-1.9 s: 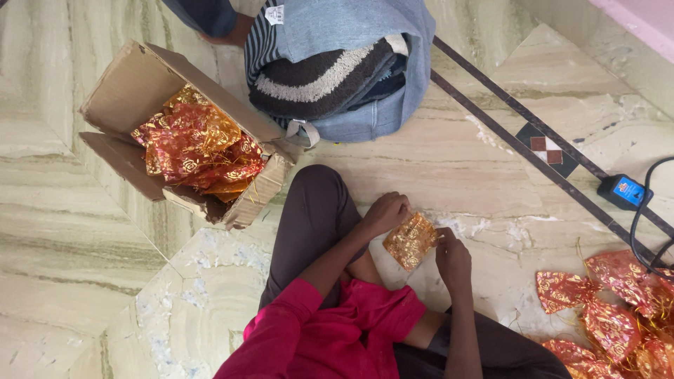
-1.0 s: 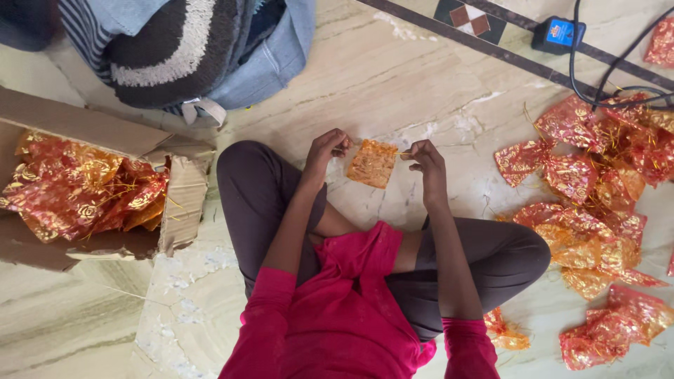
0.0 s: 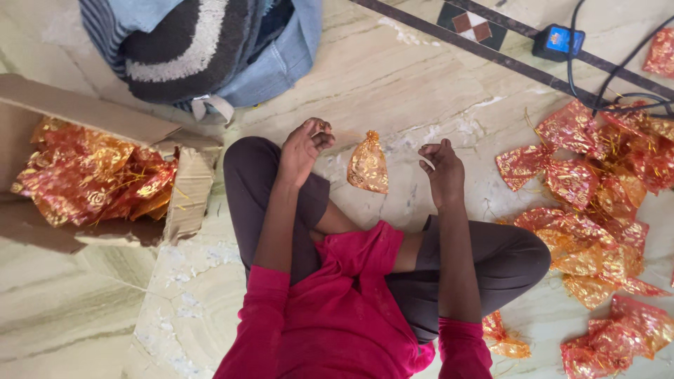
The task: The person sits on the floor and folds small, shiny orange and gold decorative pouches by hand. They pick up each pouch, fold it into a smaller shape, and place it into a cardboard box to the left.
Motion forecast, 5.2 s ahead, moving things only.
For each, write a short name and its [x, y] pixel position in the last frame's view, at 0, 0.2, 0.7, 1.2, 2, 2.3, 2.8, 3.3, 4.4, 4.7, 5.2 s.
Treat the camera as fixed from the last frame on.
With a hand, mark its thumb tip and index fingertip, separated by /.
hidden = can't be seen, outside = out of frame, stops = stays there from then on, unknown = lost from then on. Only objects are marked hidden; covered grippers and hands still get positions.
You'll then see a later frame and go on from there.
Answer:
orange and gold pouch: [368, 165] [344, 158] [290, 206] [263, 201] [116, 169] stops
red and gold pouch: [521, 165] [521, 165] [521, 165] [521, 165] [521, 165] [521, 165] [521, 165] [521, 165] [379, 166] stops
left hand: [308, 121]/[317, 130] [290, 129]/[302, 131] [239, 167]/[245, 170] [212, 183]/[214, 174] [167, 178]/[70, 163] [153, 177]/[92, 135] [182, 162]/[152, 131] [203, 125]/[166, 87] [389, 153]/[391, 148] [373, 135]/[369, 132] [388, 143]/[383, 139]
right hand: [451, 140]/[434, 151] [429, 144]/[414, 155] [373, 177]/[361, 189] [355, 195]/[344, 185] [354, 190]/[346, 179] [353, 191]/[345, 180] [356, 191]/[349, 179] [437, 171]/[439, 155] [451, 143]/[448, 140] [423, 150]/[422, 148] [401, 146]/[401, 142]

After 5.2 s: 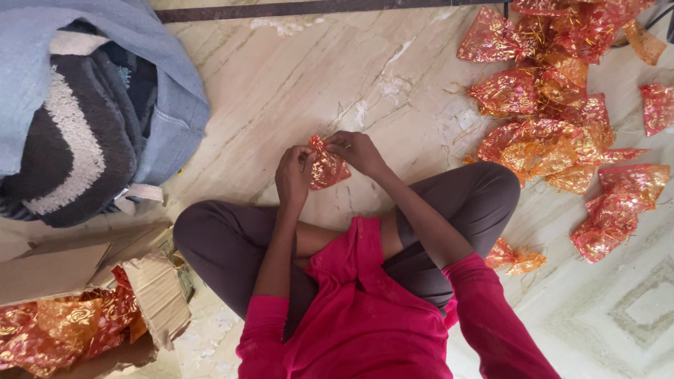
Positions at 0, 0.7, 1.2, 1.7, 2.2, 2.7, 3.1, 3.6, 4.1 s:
red and gold pouch: [327, 165] [320, 135] [321, 146] [321, 162] [337, 182] [329, 188] [328, 183] [331, 183] [325, 184]
left hand: [314, 153]/[308, 152] [301, 148]/[285, 138] [307, 158]/[303, 142] [307, 155]/[311, 148] [316, 159]/[315, 157] [305, 156]/[308, 159] [299, 154]/[303, 154] [310, 164]/[313, 162] [303, 158]/[307, 164]
right hand: [330, 149]/[329, 144] [339, 133]/[340, 131] [331, 152]/[327, 126] [329, 154]/[327, 144] [332, 149]/[332, 150] [335, 149]/[334, 149] [333, 147]/[332, 148] [326, 152]/[322, 147] [328, 146]/[324, 150]

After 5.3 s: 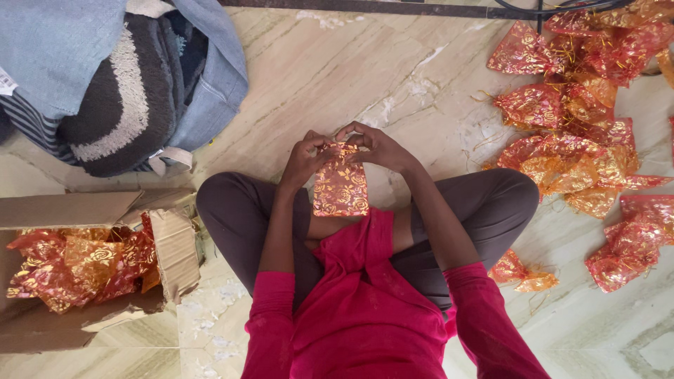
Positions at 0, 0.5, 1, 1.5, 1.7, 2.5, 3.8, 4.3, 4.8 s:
red and gold pouch: [340, 182] [326, 185] [329, 186] [338, 189] [341, 182] [342, 152] [336, 148] [324, 147] [229, 151]
left hand: [335, 153]/[336, 147] [312, 144]/[312, 150] [315, 145]/[319, 153] [326, 146]/[331, 156] [321, 143]/[326, 153] [310, 141]/[314, 128] [298, 137]/[297, 129] [273, 134]/[274, 132] [191, 170]/[185, 168]
right hand: [349, 159]/[339, 139] [335, 161]/[329, 147] [336, 152]/[334, 155] [335, 150]/[335, 157] [337, 144]/[335, 150] [361, 131]/[352, 118] [371, 120]/[368, 122] [392, 111]/[388, 114] [373, 117]/[371, 116]

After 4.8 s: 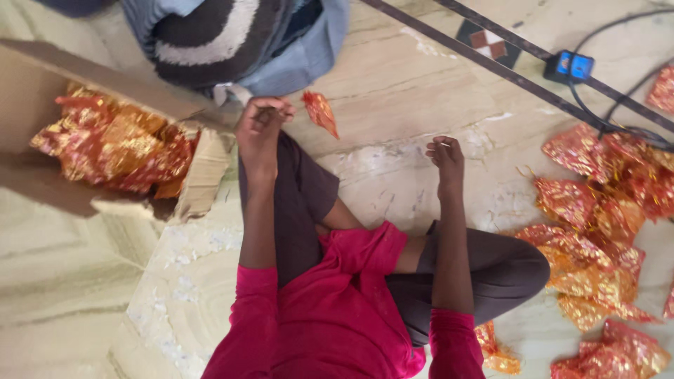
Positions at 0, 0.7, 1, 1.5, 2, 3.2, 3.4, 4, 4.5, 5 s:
red and gold pouch: [320, 112] [134, 154] stops
red and gold pouch: [566, 200] [566, 200] [566, 200] [556, 221] [406, 152] [387, 152] [387, 154] [390, 161] [382, 169] [369, 175]
orange and gold pouch: hidden hidden hidden hidden [451, 161] [444, 174] stops
left hand: [277, 112]/[276, 107] [142, 163]/[74, 176] [216, 138]/[159, 148] [336, 142]/[329, 115] [365, 154]/[366, 139] [375, 157]/[371, 151] [377, 159]/[372, 153] [379, 156]/[376, 150] [372, 163]/[370, 159] [359, 148]/[358, 144]
right hand: [439, 144]/[437, 141] [418, 153]/[414, 149] [466, 161]/[476, 155] [526, 184]/[550, 182] [410, 165]/[413, 143] [397, 162]/[403, 151] [397, 160]/[402, 151] [394, 160]/[398, 155] [386, 166]/[391, 161] [391, 161]/[391, 155]

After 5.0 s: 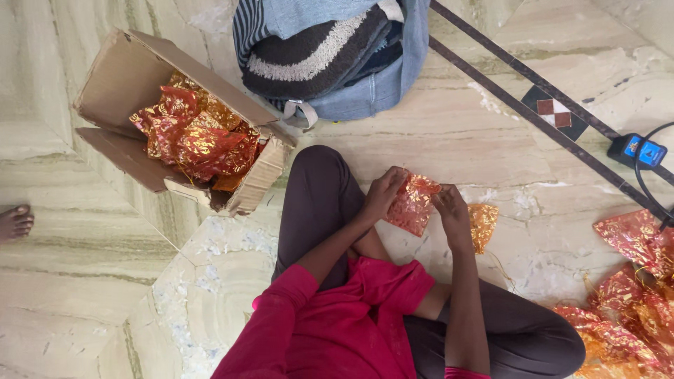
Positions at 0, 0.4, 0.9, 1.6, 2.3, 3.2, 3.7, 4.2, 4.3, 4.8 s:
red and gold pouch: [412, 204] [411, 203] [408, 202] [414, 225] [420, 223] [422, 221] [426, 221] [425, 226] [425, 226] [412, 215]
left hand: [406, 178]/[406, 175] [415, 190]/[412, 183] [402, 178]/[405, 169] [410, 178]/[414, 191] [418, 189]/[424, 196] [415, 183]/[417, 190] [417, 193]/[416, 196] [419, 202]/[419, 201] [419, 201]/[421, 199] [412, 186]/[411, 189]
right hand: [435, 197]/[436, 191] [428, 197]/[430, 181] [432, 195]/[428, 187] [442, 197]/[429, 204] [455, 193]/[444, 202] [449, 195]/[442, 198] [449, 199]/[445, 201] [445, 198]/[441, 204] [444, 199]/[441, 204] [447, 203]/[451, 205]

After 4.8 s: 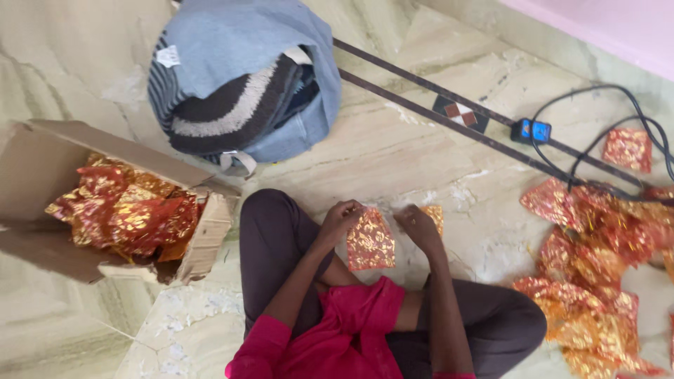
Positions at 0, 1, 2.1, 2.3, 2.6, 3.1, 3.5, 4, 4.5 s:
red and gold pouch: [370, 240] [372, 258] [377, 258] [376, 258] [377, 252] [360, 228] [368, 220] [361, 259] [385, 255]
left hand: [363, 213]/[363, 216] [370, 221]/[373, 221] [366, 212]/[368, 217] [368, 212]/[367, 218] [363, 213]/[363, 216] [359, 192]/[361, 188] [353, 195]/[351, 188] [364, 230]/[366, 228] [374, 243]/[370, 237]
right hand: [398, 220]/[403, 221] [376, 216]/[368, 215] [374, 221]/[367, 218] [373, 223]/[369, 227] [376, 222]/[374, 228] [396, 199]/[389, 195] [381, 237]/[392, 241] [361, 268]/[366, 266] [355, 280]/[358, 277]

